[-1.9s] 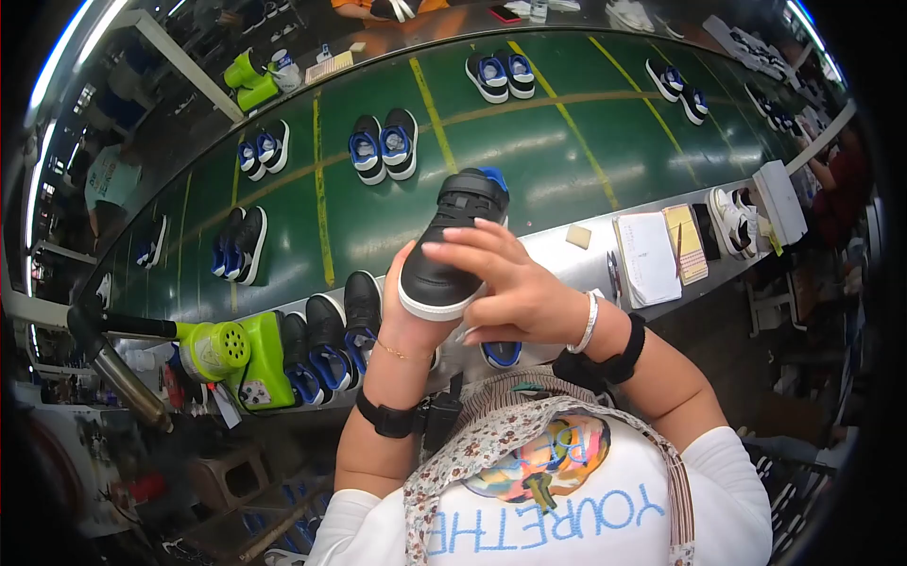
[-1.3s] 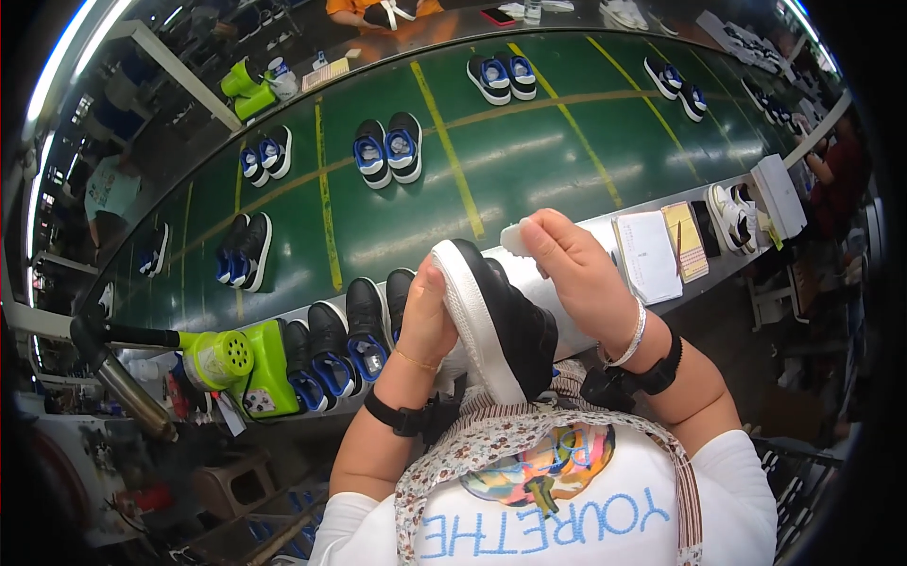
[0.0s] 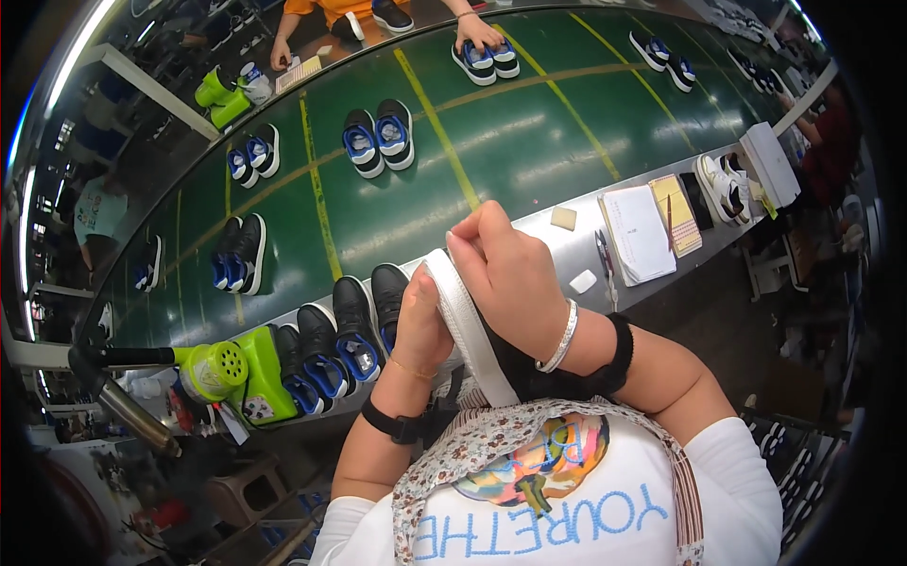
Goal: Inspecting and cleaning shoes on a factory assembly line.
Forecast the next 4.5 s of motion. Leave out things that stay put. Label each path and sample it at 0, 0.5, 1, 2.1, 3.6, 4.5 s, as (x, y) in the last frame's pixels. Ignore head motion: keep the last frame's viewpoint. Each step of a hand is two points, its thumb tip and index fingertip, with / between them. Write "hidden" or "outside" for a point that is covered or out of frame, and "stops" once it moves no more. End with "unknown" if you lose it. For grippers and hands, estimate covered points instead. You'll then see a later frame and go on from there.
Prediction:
black sneaker with blue lining: (475, 333) (476, 326) (478, 328) (481, 328) (480, 304) (433, 287)
black sneaker with blue lining: (477, 261) (477, 261) hidden hidden (522, 288) (443, 194)
left hand: (415, 274)/(460, 253) (415, 273)/(456, 253) (422, 268)/(462, 255) (422, 269)/(466, 255) (467, 295)/(462, 301) (425, 355)/(426, 285)
right hand: (455, 247)/(471, 237) (474, 282)/(488, 274) (470, 262)/(485, 253) (472, 263)/(483, 254) (550, 321)/(541, 292) (446, 252)/(455, 228)

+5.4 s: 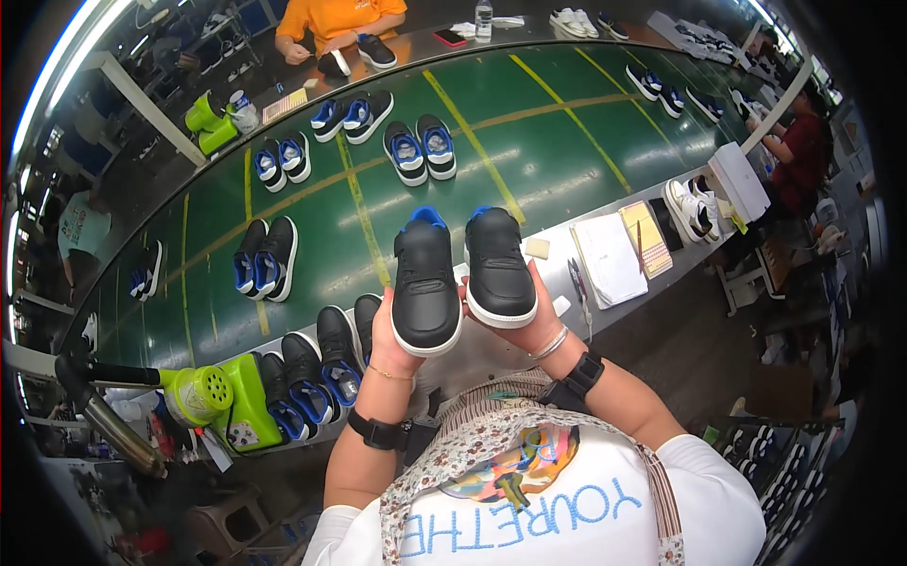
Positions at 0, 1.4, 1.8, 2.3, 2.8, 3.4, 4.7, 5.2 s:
black sneaker with blue lining: (425, 283) (424, 334) (422, 346) (407, 360) (445, 316) (469, 320) stops
black sneaker with blue lining: (499, 266) (469, 322) (463, 334) (443, 342) (400, 311) (427, 330) stops
red pen: (639, 241) (639, 241) (639, 241) (639, 241) (614, 256) (634, 248) (609, 273) (623, 275)
left hand: (389, 288)/(436, 268) (399, 337)/(399, 319) (393, 343)/(390, 327) (422, 327)/(405, 331) (424, 360)/(426, 358) (458, 387)/(443, 363) (483, 393)/(464, 379) (487, 389)/(469, 375)
right hand: (533, 260)/(480, 259) (494, 310)/(481, 310) (488, 333)/(486, 322) (569, 331)/(565, 324) (614, 259)/(616, 243) (630, 245)/(629, 239) (584, 270)/(589, 276) (626, 264)/(617, 256)

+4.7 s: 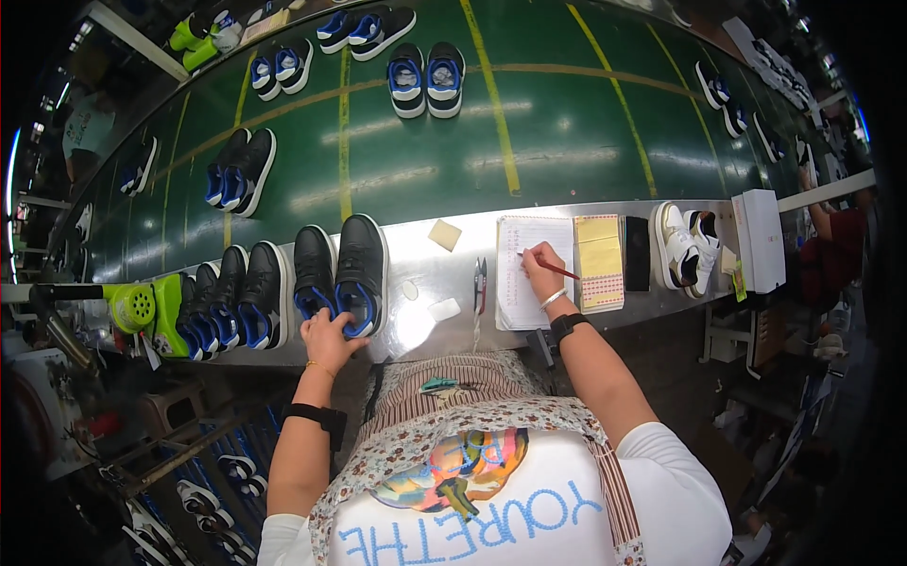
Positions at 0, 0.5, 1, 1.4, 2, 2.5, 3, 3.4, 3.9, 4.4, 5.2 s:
black sneaker with blue lining: (361, 273) (361, 273) (369, 270) (354, 275) (435, 503) outside outside outside outside outside hidden
black sneaker with blue lining: (315, 273) (315, 273) (317, 283) (308, 287) (414, 491) outside outside outside outside outside hidden
red pen: (550, 266) (559, 277) (474, 304) stops
left hand: (365, 344)/(352, 324) (371, 342)/(357, 322) (316, 355)/(318, 336) (295, 368)/(299, 352) (335, 391)/(342, 381) (392, 499)/(403, 493) (392, 517)/(404, 513) (397, 520)/(408, 518) (397, 507)/(409, 503) (393, 507)/(404, 501) (359, 499)/(375, 488)
right hand: (524, 251)/(527, 258) (572, 264)/(567, 251) (356, 345)/(347, 321) (340, 343)/(346, 324) (368, 490)/(397, 492) outside outside outside outside outside (376, 533)/(377, 530)

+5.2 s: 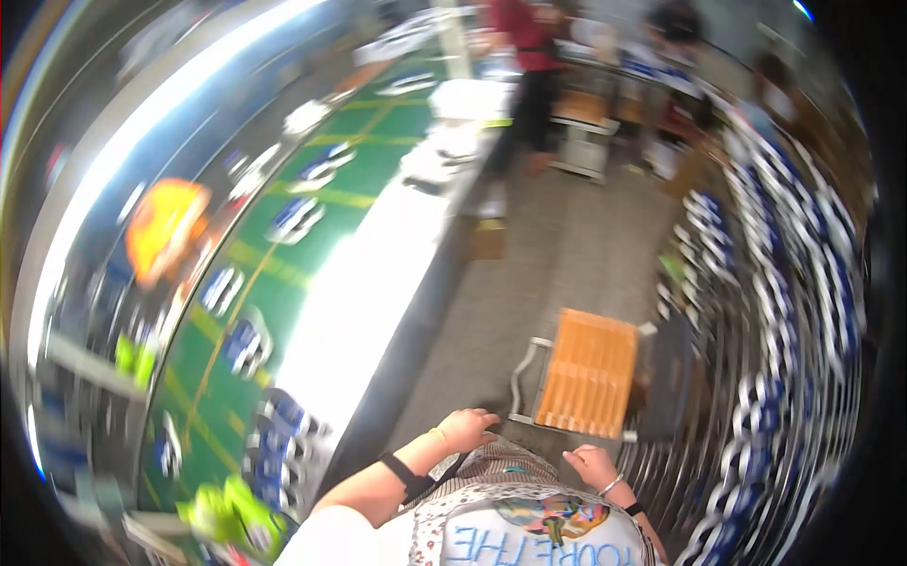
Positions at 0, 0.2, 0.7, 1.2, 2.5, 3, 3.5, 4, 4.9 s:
black strap sneaker with blue lining: (288, 216) (288, 216) (288, 216) (288, 216) (292, 383) (291, 388) (291, 388) (308, 394) (274, 386)
black strap sneaker with blue lining: (303, 224) (303, 224) (303, 224) (303, 224) (312, 354) (324, 363) (324, 363) (327, 370) (313, 345)
pair of black sneakers: (247, 344) (247, 344) (247, 344) (241, 343) (246, 485) stops
left hand: (494, 437)/(495, 420) (427, 448)/(422, 432) (306, 386)/(296, 377) (277, 365)/(263, 358) (264, 495)/(254, 490) (251, 454)/(232, 448) (277, 398)/(284, 401) (295, 389)/(310, 400) (297, 407)/(291, 397)
right hand: (565, 458)/(570, 462) (524, 425)/(531, 422) (394, 379)/(393, 369) (326, 256)/(318, 247) (336, 388)/(327, 381) (369, 344)/(353, 343) (316, 335)/(322, 339) (304, 359)/(323, 364) (324, 348)/(318, 351)

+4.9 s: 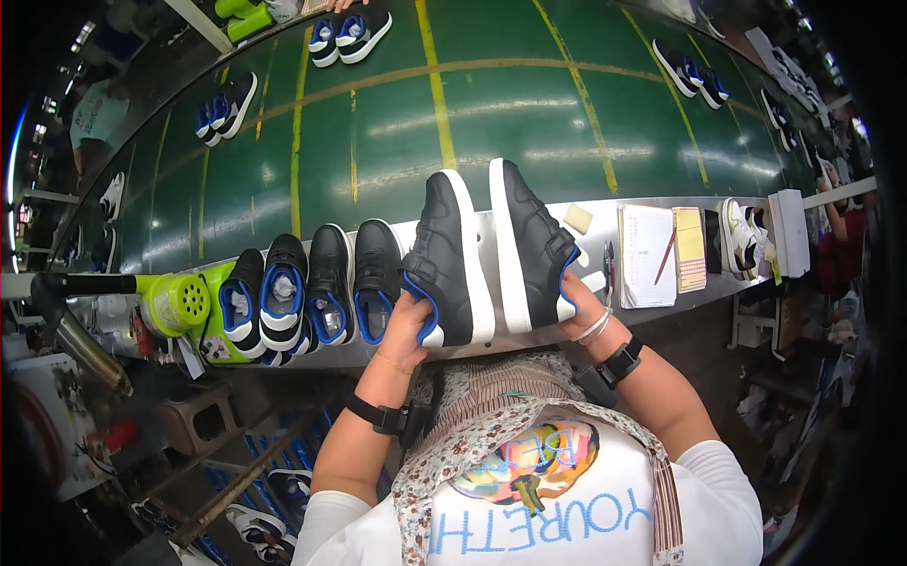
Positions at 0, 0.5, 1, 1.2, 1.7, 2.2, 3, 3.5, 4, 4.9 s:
black strap sneaker with blue lining: (446, 259) (464, 258) (464, 269) (456, 270) (455, 263) (456, 249) (470, 285) (460, 285) (465, 289) (471, 297)
black strap sneaker with blue lining: (533, 248) (544, 250) (555, 253) (553, 252) (560, 250) (559, 234) (562, 274) (551, 277) (550, 271) (564, 269)
left hand: (439, 302)/(440, 269) (448, 284)/(468, 261) (452, 286)/(475, 264) (442, 294)/(459, 264) (439, 302)/(449, 264) (444, 318)/(423, 235) (400, 279)/(479, 265) (389, 285)/(449, 260) (394, 286)/(436, 253) (428, 270)/(433, 236)
right hand: (544, 281)/(529, 262) (558, 281)/(528, 264) (562, 291)/(534, 268) (563, 302)/(538, 272) (571, 314)/(550, 273) (571, 319)/(581, 242) (614, 287)/(537, 268) (601, 287)/(542, 264) (601, 286)/(562, 251) (608, 264)/(589, 239)

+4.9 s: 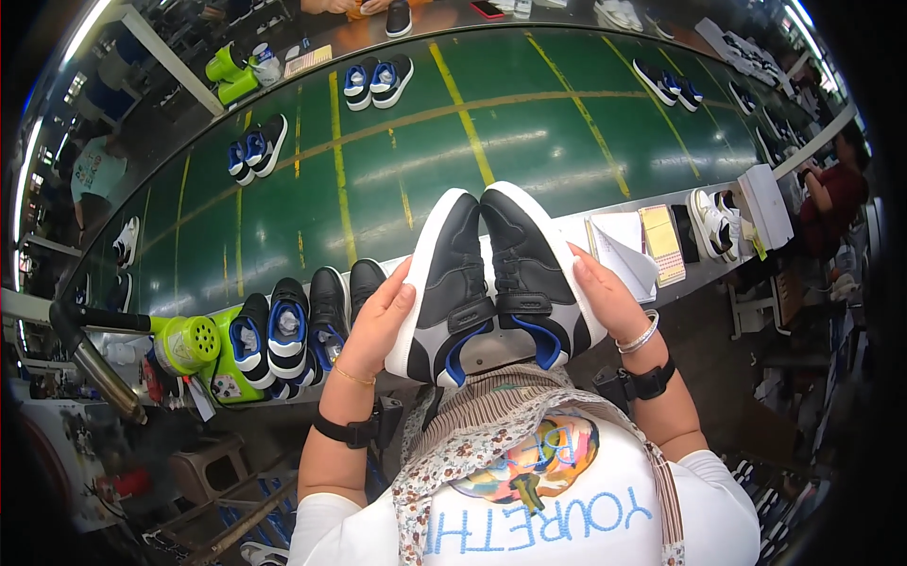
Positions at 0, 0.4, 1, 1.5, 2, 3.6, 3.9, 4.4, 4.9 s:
black strap sneaker with blue lining: (442, 290) (439, 293) (450, 306) (465, 289) (485, 266) stops
black strap sneaker with blue lining: (539, 276) (536, 278) (526, 299) (513, 321) (498, 334) (560, 302) (565, 301) (577, 294) (591, 291)
yellow square rubber pad: hidden hidden (547, 234) (547, 234) (545, 234) (612, 279) (612, 279) (612, 279) hidden
left hand: (412, 286)/(417, 260) (408, 283)/(415, 261) (453, 282)/(418, 244) (489, 273)/(460, 241) (465, 300)/(424, 269) (541, 252)/(513, 212) (555, 251)/(528, 208) (579, 243)/(545, 201) (599, 241)/(564, 198)
right hand: (575, 262)/(557, 246) (574, 258)/(551, 246) (567, 288)/(538, 286) (633, 220)/(655, 203) (531, 250)/(529, 237) (663, 272)/(663, 273) (661, 271)/(661, 271) (666, 259)/(666, 260) (651, 265)/(647, 257)

